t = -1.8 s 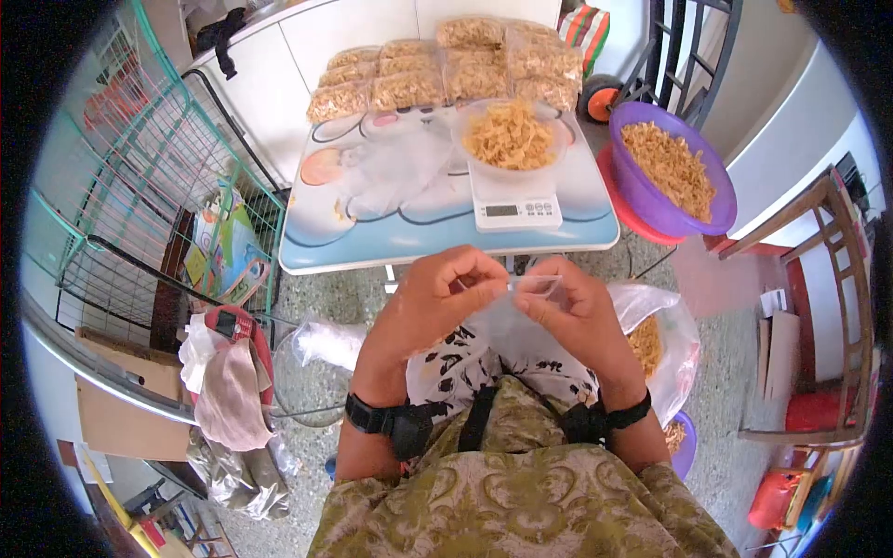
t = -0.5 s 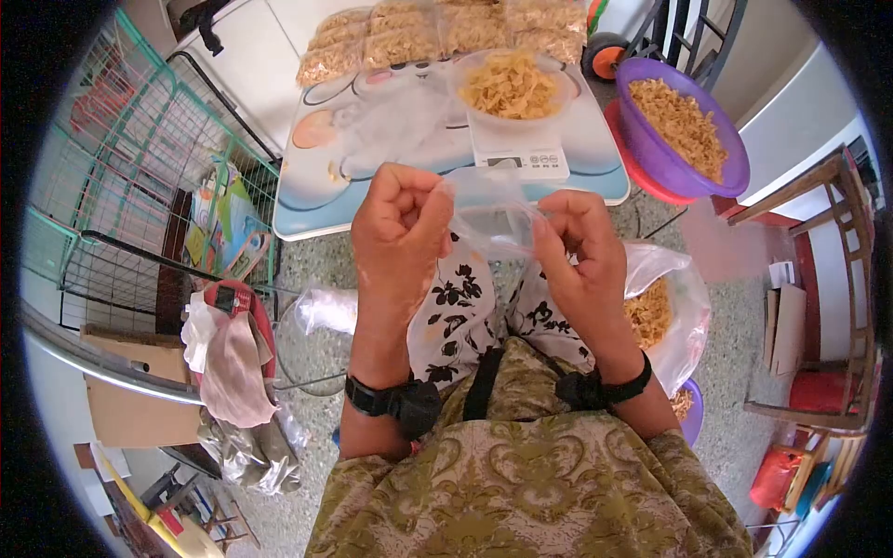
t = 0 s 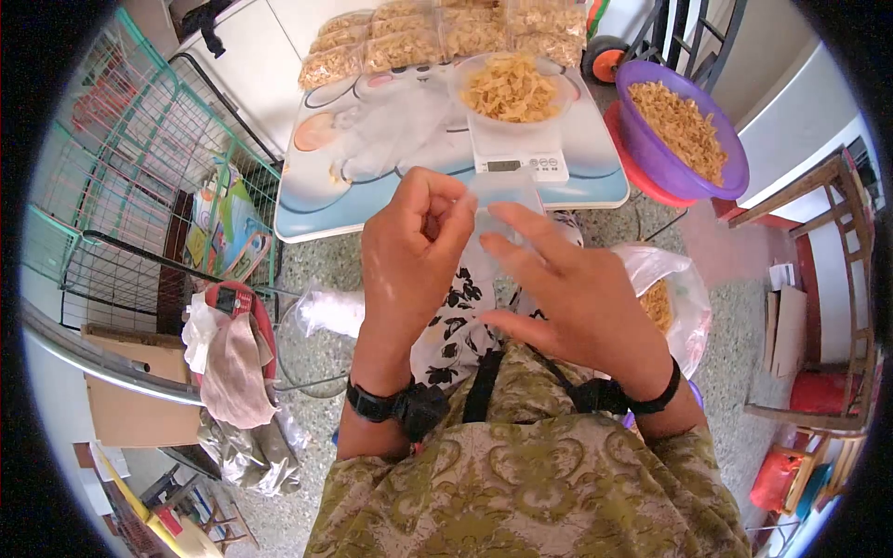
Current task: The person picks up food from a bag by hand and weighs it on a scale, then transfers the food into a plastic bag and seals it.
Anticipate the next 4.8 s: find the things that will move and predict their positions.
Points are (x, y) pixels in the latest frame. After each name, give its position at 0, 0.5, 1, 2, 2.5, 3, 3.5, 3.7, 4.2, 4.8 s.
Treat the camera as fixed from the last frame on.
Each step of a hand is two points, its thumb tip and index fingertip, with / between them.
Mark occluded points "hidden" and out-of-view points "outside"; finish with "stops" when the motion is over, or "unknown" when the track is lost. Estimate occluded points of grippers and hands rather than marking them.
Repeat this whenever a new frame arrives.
clear zip plastic bag: (500, 209) (487, 243) (515, 263) (531, 279) (534, 277) (523, 273) (520, 274) (522, 273) (525, 275) (531, 281)
left hand: (467, 202)/(455, 204) (451, 207)/(447, 209) (417, 192)/(402, 182) (435, 163)/(421, 138) (408, 163)/(398, 153) stops
right hand: (508, 300)/(504, 241) (494, 307)/(504, 293) (528, 305)/(537, 298) (543, 307)/(543, 297) (540, 300)/(543, 291) (536, 298)/(537, 290) (534, 300)/(533, 288) (533, 298)/(531, 283) (535, 298)/(545, 299) (544, 297)/(551, 297)

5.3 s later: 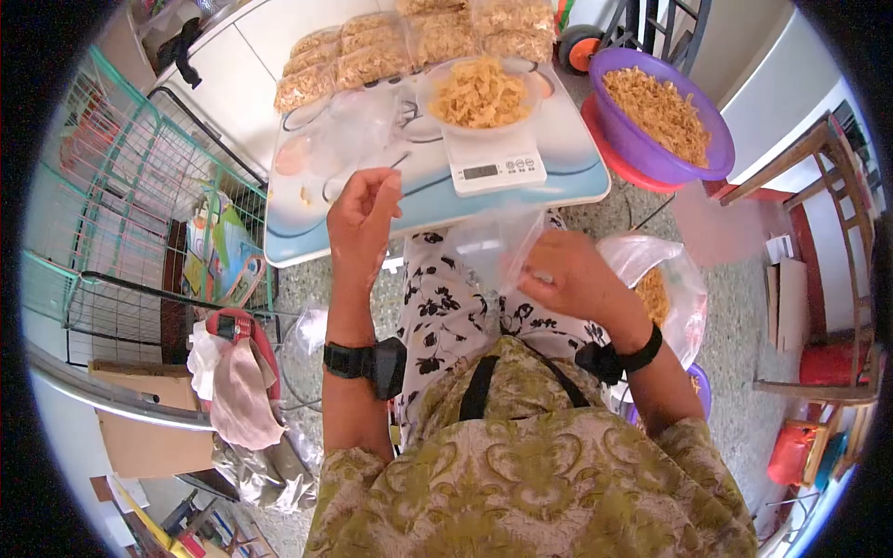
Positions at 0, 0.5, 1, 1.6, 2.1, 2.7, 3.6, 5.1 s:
clear zip plastic bag: (494, 246) (473, 186) (412, 162) (392, 187) (382, 179) (363, 185) (411, 146) (412, 142)
left hand: (401, 181)/(397, 176) (459, 208)/(449, 187) (383, 157)/(379, 156) (331, 163)/(316, 159) (346, 173)/(336, 173) (328, 172)/(329, 174) (382, 131)/(379, 136) (391, 136)/(392, 138)
right hand: (518, 278)/(526, 268) (480, 236)/(486, 226) (463, 196)/(460, 162) (424, 149)/(434, 149) (416, 156)/(433, 169) (407, 242)/(397, 214) (503, 94)/(464, 52) (485, 95)/(472, 66)

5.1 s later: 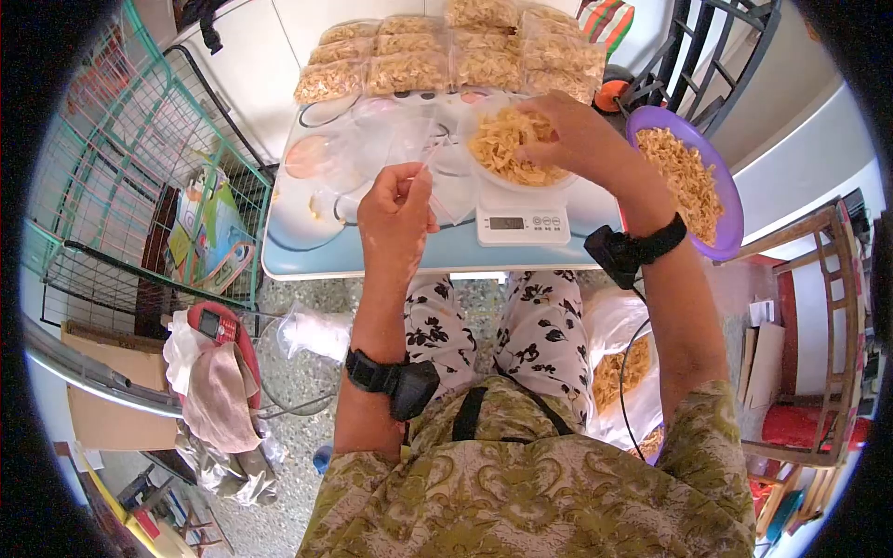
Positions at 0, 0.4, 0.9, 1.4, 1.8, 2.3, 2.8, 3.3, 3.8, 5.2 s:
clear zip plastic bag: (448, 181) (448, 183) (447, 183) (447, 180) (447, 176) (431, 192) (426, 201) (416, 194) (418, 190) (428, 193)
handful of yellow food strips: hidden (545, 109) (553, 80) (549, 78) (502, 97) (425, 170) (421, 181) (418, 191) (415, 201) (422, 204)
left hand: (428, 171)/(426, 171) (429, 170)/(427, 173) (426, 169)/(425, 171) (421, 165)/(423, 170) (425, 161)/(425, 165) (402, 165)/(408, 170) (410, 168)/(415, 172) (396, 168)/(402, 174) (391, 168)/(393, 173) (400, 169)/(404, 174)
right hand: (532, 145)/(524, 109) (544, 103)/(546, 89) (580, 66)/(569, 65) (575, 69)/(567, 67) (532, 83)/(522, 82) (441, 175)/(439, 159) (430, 200)/(431, 189) (418, 196)/(418, 192) (550, 128)/(551, 120) (552, 90)/(549, 92)

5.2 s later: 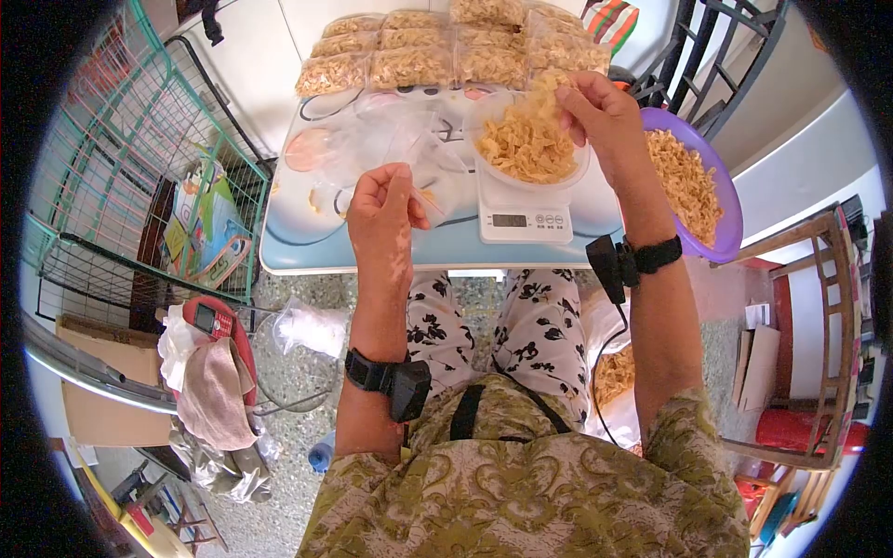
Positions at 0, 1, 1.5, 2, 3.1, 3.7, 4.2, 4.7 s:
handful of yellow food strips: (548, 98) (423, 160) hidden hidden hidden hidden hidden hidden
left hand: (405, 164)/(408, 169) (401, 166)/(405, 169) (409, 165)/(415, 169) (393, 159)/(399, 167) stops
right hand: (559, 88)/(556, 91) (438, 152)/(439, 155) (429, 180)/(436, 180) (418, 196)/(422, 192) (537, 145)/(525, 102) (542, 118)/(545, 106) (538, 155)/(523, 111) (545, 116)/(544, 106)

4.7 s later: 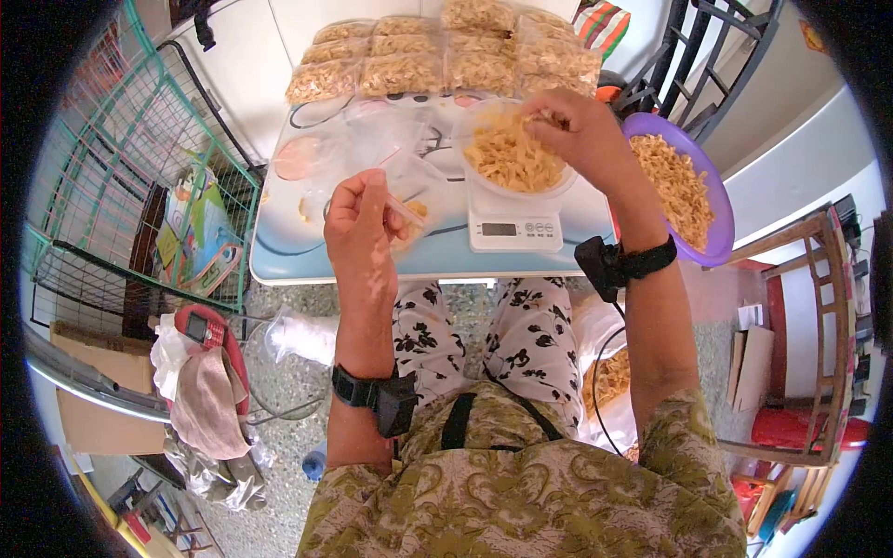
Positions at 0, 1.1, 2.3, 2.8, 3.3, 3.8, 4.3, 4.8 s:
clear zip plastic bag: (413, 201) hidden (416, 195) (417, 195) (412, 204) (413, 202) (421, 209) (397, 214)
handful of yellow food strips: hidden hidden (530, 109) (555, 90) (556, 76) (421, 179) hidden hidden
right hand: (534, 124)/(534, 113) (503, 158)/(516, 118) (558, 100)/(555, 96) (591, 87)/(583, 81) (595, 71)/(585, 60) (437, 166)/(433, 164) (418, 197)/(424, 190) (403, 206)/(405, 201)

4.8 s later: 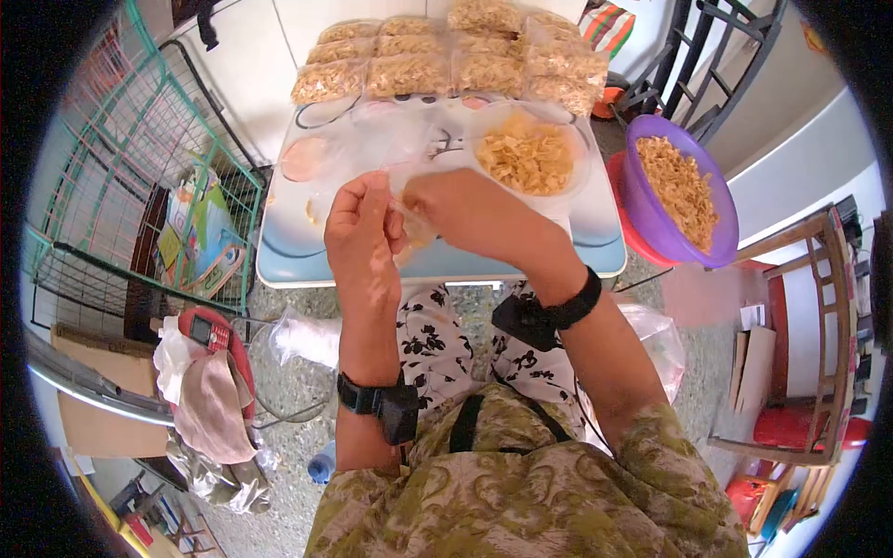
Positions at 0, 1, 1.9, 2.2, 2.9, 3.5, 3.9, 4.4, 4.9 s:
clear zip plastic bag: (410, 216) (425, 194) (436, 196) (438, 196) (424, 212) (410, 213) (405, 198) (397, 204) (423, 198)
handful of yellow food strips: hidden hidden (545, 123) (569, 111) (421, 192) (405, 193) (399, 192) hidden hidden
left hand: (380, 175)/(385, 182) (376, 182)/(385, 186) (392, 182)/(398, 185) (396, 181)/(401, 184) (389, 185)/(394, 188) (383, 186)/(390, 190) (370, 188)/(378, 193) (359, 184)/(368, 188) (383, 180)/(390, 180)
right hand: (416, 208)/(417, 202) (528, 167)/(516, 132) (566, 104)/(558, 106) (586, 98)/(576, 98) (425, 186)/(431, 180) (418, 200)/(419, 191) (430, 240)/(408, 213) (442, 223)/(427, 200) (554, 179)/(550, 157)

